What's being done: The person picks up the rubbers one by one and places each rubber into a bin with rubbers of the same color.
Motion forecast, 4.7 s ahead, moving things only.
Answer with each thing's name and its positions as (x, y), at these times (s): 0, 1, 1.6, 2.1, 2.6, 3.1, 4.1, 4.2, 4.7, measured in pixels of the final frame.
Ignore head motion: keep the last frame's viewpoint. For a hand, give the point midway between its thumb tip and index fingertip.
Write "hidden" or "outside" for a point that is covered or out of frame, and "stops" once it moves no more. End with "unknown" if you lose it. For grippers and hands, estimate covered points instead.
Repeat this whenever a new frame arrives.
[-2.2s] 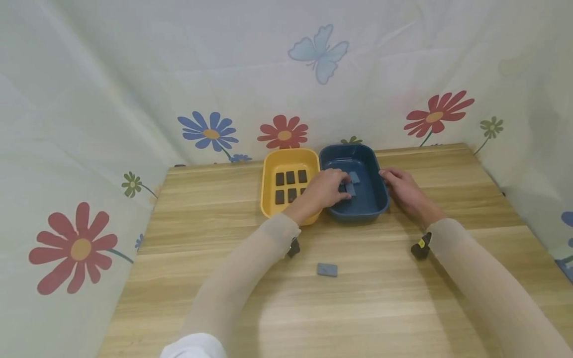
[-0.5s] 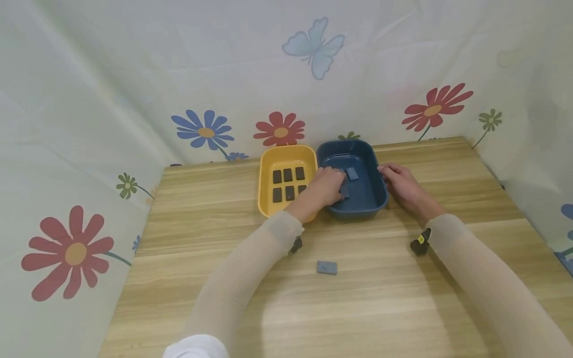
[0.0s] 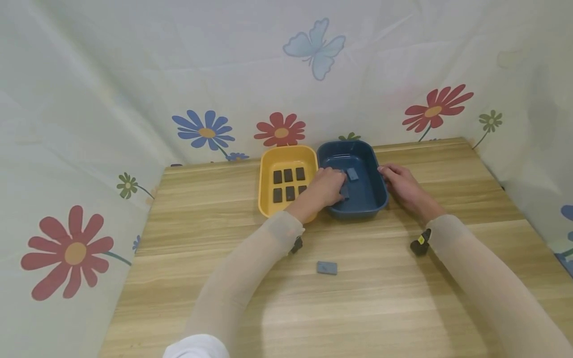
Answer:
left hand: (338, 191) (338, 190) (337, 190) (342, 178) (335, 196) (319, 246) (325, 264) stops

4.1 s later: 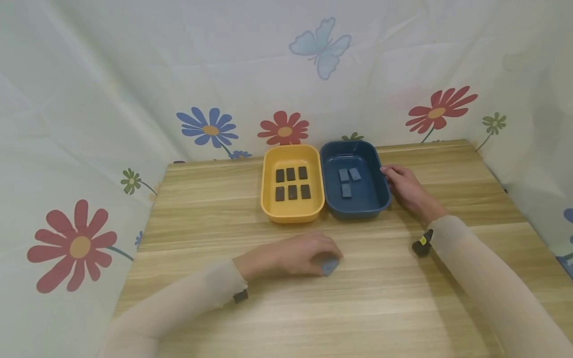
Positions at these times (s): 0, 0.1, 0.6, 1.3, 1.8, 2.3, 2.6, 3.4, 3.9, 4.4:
gray-blue rectangular rubber: (329, 266) (331, 264) (330, 265) (354, 250) (365, 200) (361, 179) (360, 177) (359, 188) stops
left hand: (327, 263) (328, 263) (325, 262) (347, 248) (357, 200) (354, 180) (354, 178) (353, 188) stops

